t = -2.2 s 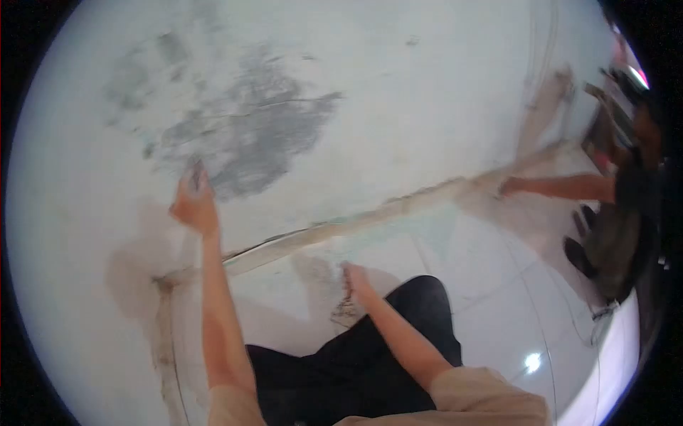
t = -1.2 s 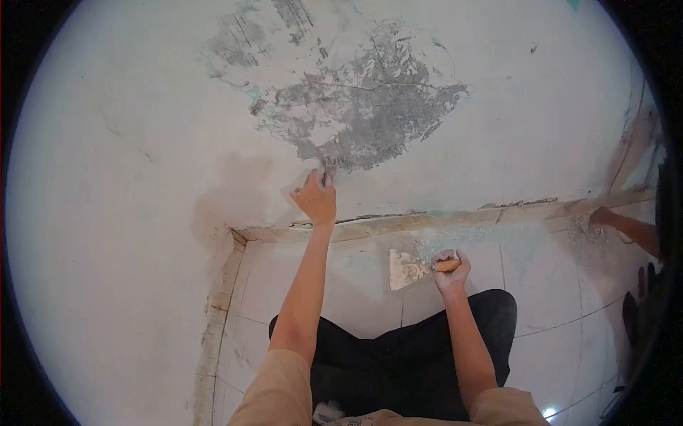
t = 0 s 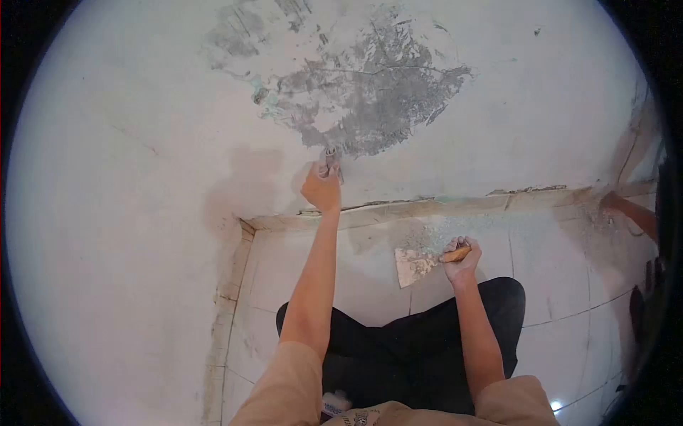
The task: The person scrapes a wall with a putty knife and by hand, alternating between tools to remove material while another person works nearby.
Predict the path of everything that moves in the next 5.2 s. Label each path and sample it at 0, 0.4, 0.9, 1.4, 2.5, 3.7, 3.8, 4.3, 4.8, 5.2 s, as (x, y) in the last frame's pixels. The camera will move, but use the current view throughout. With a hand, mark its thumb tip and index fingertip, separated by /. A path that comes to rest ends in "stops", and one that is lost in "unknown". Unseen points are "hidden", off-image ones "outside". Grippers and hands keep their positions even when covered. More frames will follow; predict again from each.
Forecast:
folded piece of sandpaper: (330, 162) (347, 130) (307, 124) (314, 123) (378, 124) (354, 102) (363, 101) (357, 101) (349, 94) (361, 96)
left hand: (334, 164)/(325, 164) (343, 132)/(338, 131) (322, 125)/(317, 124) (316, 125)/(308, 123) (377, 130)/(376, 121) (363, 98)/(353, 96) (365, 100)/(357, 97) (364, 100)/(359, 98) (358, 102)/(352, 99) (366, 99)/(360, 95)

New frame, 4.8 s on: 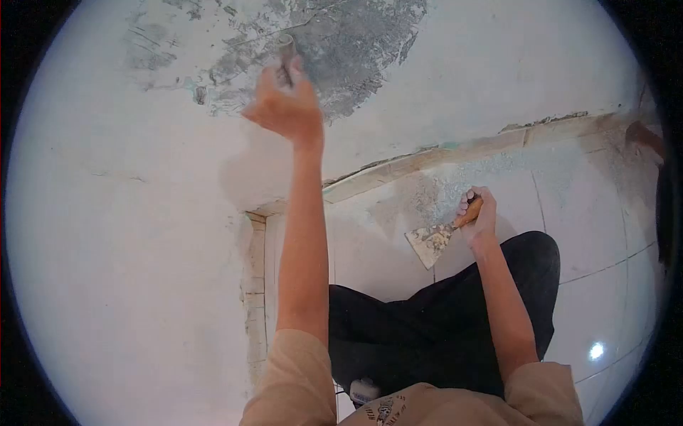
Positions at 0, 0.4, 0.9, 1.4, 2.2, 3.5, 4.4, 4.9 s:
folded piece of sandpaper: (287, 59) (302, 56) (307, 56) (324, 56) (308, 79) (304, 42) (304, 45) (301, 69)
left hand: (302, 64)/(292, 63) (310, 58)/(301, 55) (318, 61)/(315, 55) (324, 63)/(320, 59) (311, 87)/(303, 83) (307, 48)/(299, 45) (311, 53)/(301, 53) (309, 69)/(298, 69)

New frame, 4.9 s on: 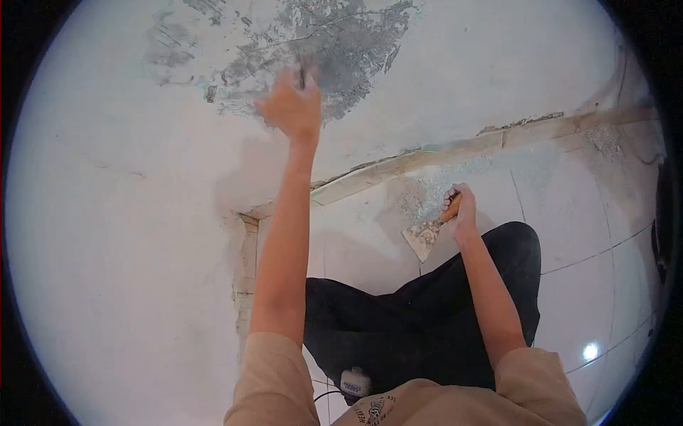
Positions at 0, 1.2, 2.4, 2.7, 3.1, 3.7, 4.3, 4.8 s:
folded piece of sandpaper: (303, 73) (332, 151) (310, 88) (298, 91) (275, 84) (290, 53) (298, 61) (271, 73)
left hand: (310, 74)/(300, 74) (326, 145)/(332, 142) (313, 92)/(300, 83) (299, 89)/(291, 80) (285, 85)/(284, 72) (290, 54)/(286, 42) (293, 73)/(307, 57) (272, 81)/(280, 68)

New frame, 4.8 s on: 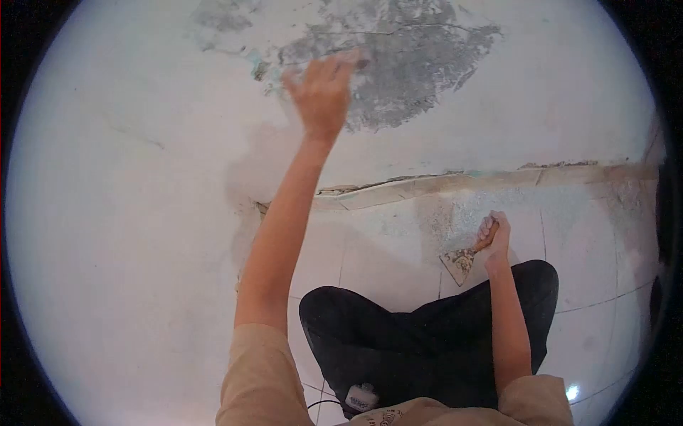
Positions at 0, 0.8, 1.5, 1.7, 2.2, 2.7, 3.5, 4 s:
putty knife with orange wooden handle: (470, 252) (474, 251) (474, 254) (474, 254) (442, 252) (389, 231) (362, 217) (365, 222)
folded piece of sandpaper: (341, 63) (424, 41) (396, 63) (299, 103) (410, 224) (405, 221) (332, 72) (366, 77)
left hand: (341, 72)/(354, 59) (419, 48)/(439, 39) (390, 69)/(405, 59) (292, 112)/(291, 100) (395, 213)/(409, 203) (391, 215)/(407, 206) (355, 195)/(366, 181) (360, 197)/(375, 187)
right hand: (494, 209)/(493, 225) (498, 209)/(498, 225) (497, 212)/(496, 227) (494, 212)/(495, 226) (458, 200)/(459, 218) (386, 158)/(382, 167) (342, 85)/(317, 60) (381, 83)/(352, 69)

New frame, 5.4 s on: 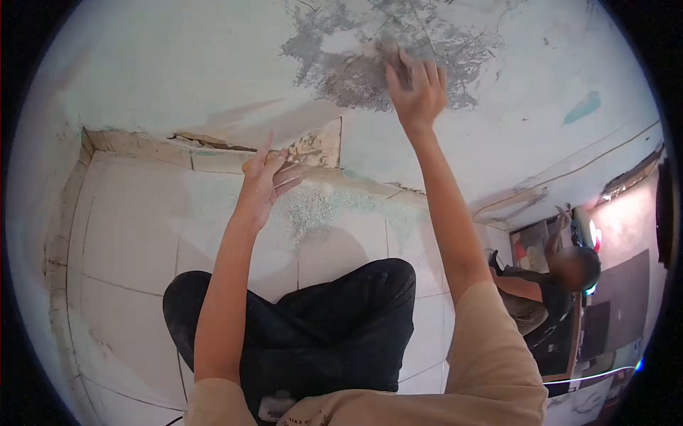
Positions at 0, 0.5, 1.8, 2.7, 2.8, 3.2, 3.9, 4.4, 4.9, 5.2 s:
putty knife with orange wooden handle: (298, 153) (299, 162) (298, 165) (301, 170) (302, 170) (297, 168) (298, 170) (297, 170) stops
folded piece of sandpaper: (393, 58) (386, 50) (399, 66) (396, 64) (395, 71) (398, 69) (412, 25) (407, 22) (419, 24) (387, 61)
left hand: (284, 150)/(271, 136) (283, 154)/(279, 136) (283, 160)/(281, 141) (287, 164)/(285, 144) (288, 164)/(287, 144) (285, 163)/(284, 142) (288, 162)/(288, 144) (287, 163)/(288, 145) (285, 161)/(284, 145) (281, 161)/(279, 143)
right hand: (392, 65)/(400, 55) (385, 57)/(395, 47) (392, 69)/(407, 61) (392, 66)/(403, 57) (391, 79)/(399, 68) (394, 67)/(407, 60) (403, 30)/(420, 23) (399, 26)/(418, 17) (409, 20)/(426, 13) (377, 65)/(390, 57)

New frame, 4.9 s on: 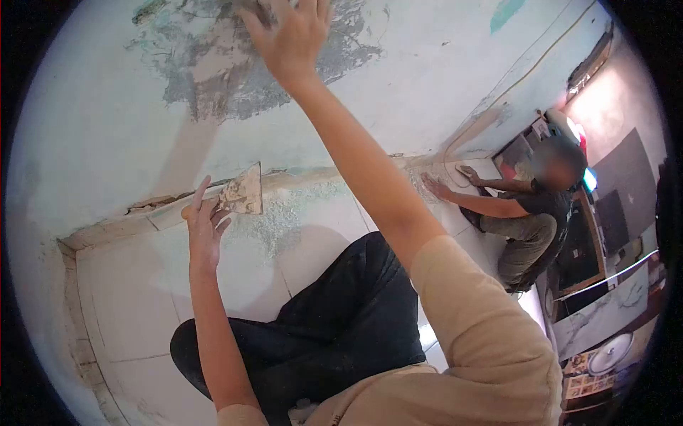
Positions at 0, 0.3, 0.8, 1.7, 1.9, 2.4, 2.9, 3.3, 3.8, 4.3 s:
putty knife with orange wooden handle: (227, 198) (226, 199) (225, 199) (220, 201) (223, 202) (220, 199) (210, 198) (200, 197) (193, 199) (192, 198)
folded piece of sandpaper: (263, 11) (255, 61) (250, 59) (257, 53) (242, 25) (242, 42) (248, 43) (202, 9) (197, 36) (199, 31)
left hand: (214, 195)/(211, 179) (210, 197)/(206, 180) (211, 199)/(206, 182) (206, 202)/(202, 182) (209, 200)/(204, 181) (202, 198)/(200, 180) (192, 198)/(189, 180) (185, 201)/(180, 182) (177, 199)/(173, 183) (179, 200)/(174, 182)
right hand: (253, 12)/outside (250, 69)/(254, 56) (245, 64)/(254, 51) (253, 61)/(261, 50) (239, 34)/(250, 21) (235, 50)/(246, 39) (242, 53)/(251, 41) (229, 7)/outside (187, 71)/(171, 49) (170, 69)/(169, 57)

